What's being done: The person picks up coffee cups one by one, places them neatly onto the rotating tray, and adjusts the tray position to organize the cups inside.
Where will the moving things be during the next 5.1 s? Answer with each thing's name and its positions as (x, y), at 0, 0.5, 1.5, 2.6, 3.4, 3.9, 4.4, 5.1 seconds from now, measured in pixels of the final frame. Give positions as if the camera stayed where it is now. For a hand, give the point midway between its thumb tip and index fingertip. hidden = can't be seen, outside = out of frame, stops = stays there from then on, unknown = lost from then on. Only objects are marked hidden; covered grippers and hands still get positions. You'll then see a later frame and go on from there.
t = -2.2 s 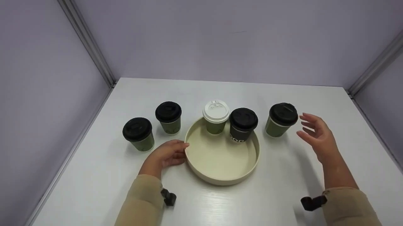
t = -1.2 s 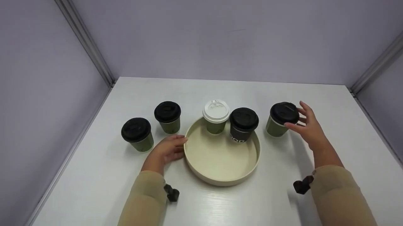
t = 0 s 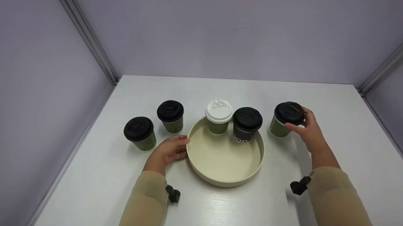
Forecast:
large green cup with black lid: (286, 119) (287, 118) (290, 119) (288, 128) (273, 135) (265, 137) (262, 140) (259, 143)
right hand: (291, 113) (291, 114) (295, 116) (295, 126) (281, 133) (272, 135) (268, 137) (265, 140)

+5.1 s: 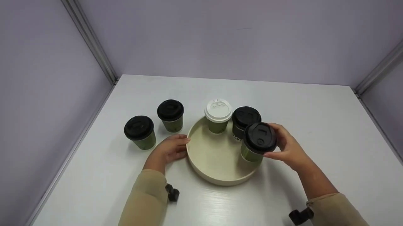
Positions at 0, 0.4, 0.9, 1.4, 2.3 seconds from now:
large green cup with black lid: (258, 142) (256, 145) (254, 147) stops

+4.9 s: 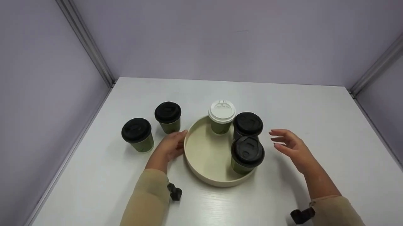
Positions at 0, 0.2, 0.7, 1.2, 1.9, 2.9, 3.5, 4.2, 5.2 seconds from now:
left hand: (189, 131) (186, 132) (183, 133) (181, 134) (178, 135) (175, 135) (170, 132) (150, 115) (121, 120)
right hand: (272, 137) (272, 136) (272, 134) (271, 133) (267, 136) (256, 142) stops

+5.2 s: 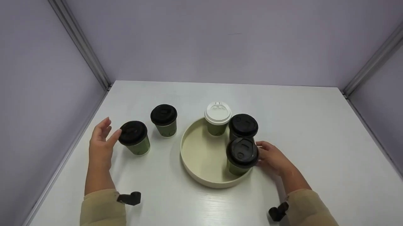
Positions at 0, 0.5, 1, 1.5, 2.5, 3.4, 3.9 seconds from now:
small green cup with black lid: (135, 137) (135, 137) (135, 137) (135, 137) (137, 137) (140, 140) (150, 141)
left hand: (117, 123) (124, 129) (129, 131) (131, 132) (136, 132) (138, 135) (149, 136)

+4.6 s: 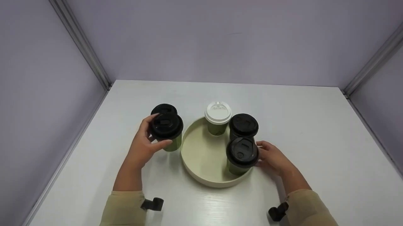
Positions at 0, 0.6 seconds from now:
small green cup with black lid: (167, 131) (179, 125)
left hand: (166, 126) (178, 120)

